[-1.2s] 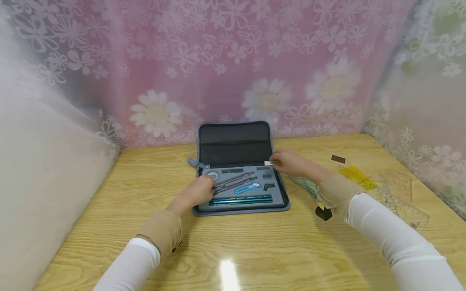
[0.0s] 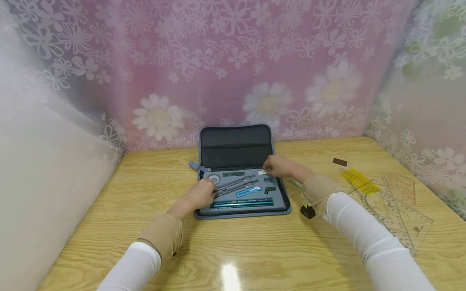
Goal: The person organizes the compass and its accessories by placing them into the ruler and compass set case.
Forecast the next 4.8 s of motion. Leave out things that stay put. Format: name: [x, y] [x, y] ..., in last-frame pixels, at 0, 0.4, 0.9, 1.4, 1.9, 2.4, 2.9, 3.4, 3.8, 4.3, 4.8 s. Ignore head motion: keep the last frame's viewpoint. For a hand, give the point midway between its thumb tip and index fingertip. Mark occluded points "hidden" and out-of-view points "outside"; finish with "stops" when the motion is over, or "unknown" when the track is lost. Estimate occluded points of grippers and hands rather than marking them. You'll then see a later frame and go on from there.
small green pencil sharpener: [357, 221] [357, 221] [357, 221] [357, 221] [357, 221] [357, 221] [357, 221] [346, 213] [328, 194] [284, 175] [270, 174]
right hand: [270, 171] [271, 171] [271, 171] [273, 171] [282, 168] [320, 173] [361, 220] [355, 215] [333, 199] [290, 177] [275, 177]

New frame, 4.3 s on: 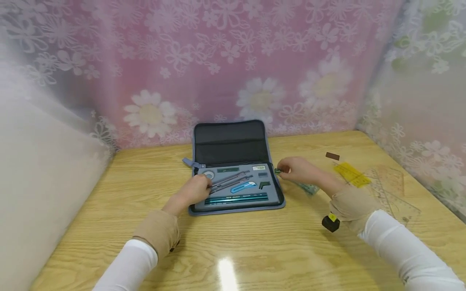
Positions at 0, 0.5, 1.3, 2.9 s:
small green pencil sharpener: [277, 171] [264, 170] [262, 175] [263, 175]
right hand: [284, 172] [269, 173] [268, 175] [272, 148]

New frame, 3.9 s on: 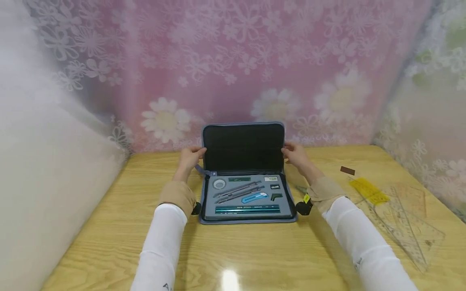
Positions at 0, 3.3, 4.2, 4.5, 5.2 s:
small translucent orange template: [409, 199] [367, 146] [256, 140] [250, 141] [254, 150]

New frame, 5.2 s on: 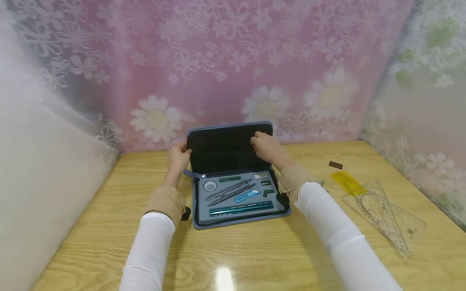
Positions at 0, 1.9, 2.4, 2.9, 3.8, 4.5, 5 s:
clear set square with French curve cutout: [396, 218] [396, 218] [390, 211] [384, 194] [330, 150] [266, 128] [263, 123]

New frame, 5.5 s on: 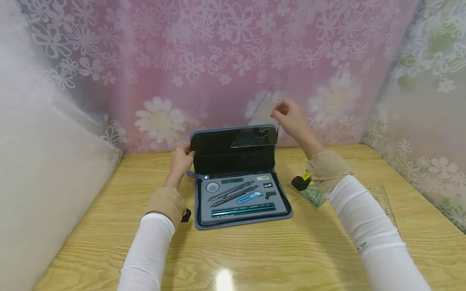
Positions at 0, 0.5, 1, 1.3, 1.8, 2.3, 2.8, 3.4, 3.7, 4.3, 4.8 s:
clear set square with French curve cutout: [262, 129] [253, 131] [240, 141] [230, 146] [230, 146] [231, 149] [228, 150] [224, 143] [220, 146] [219, 144] [219, 134]
right hand: [278, 111] [275, 122] [259, 138] [249, 145] [265, 132] [271, 134] [252, 141] [251, 136] [245, 141] [245, 141] [246, 135]

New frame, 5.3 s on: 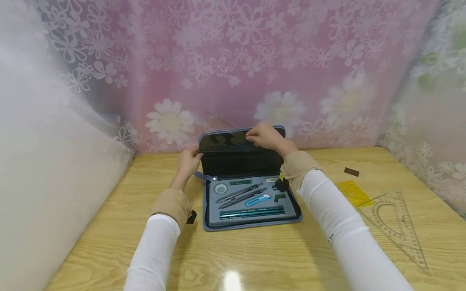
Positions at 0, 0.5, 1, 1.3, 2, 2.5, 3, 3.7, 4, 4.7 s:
blue-gray zippered compass set case: [246, 179] [246, 178] [246, 179] [245, 179] [245, 180] [247, 181] [249, 185] [251, 188] stops
clear set square with French curve cutout: [224, 136] [226, 147] [227, 149] [226, 148] [225, 150] [227, 149] [230, 146] [231, 148] [231, 149] [227, 149]
right hand: [252, 139] [255, 146] [254, 146] [253, 146] [253, 148] [255, 148] [258, 147] [259, 151] [259, 151] [237, 146]

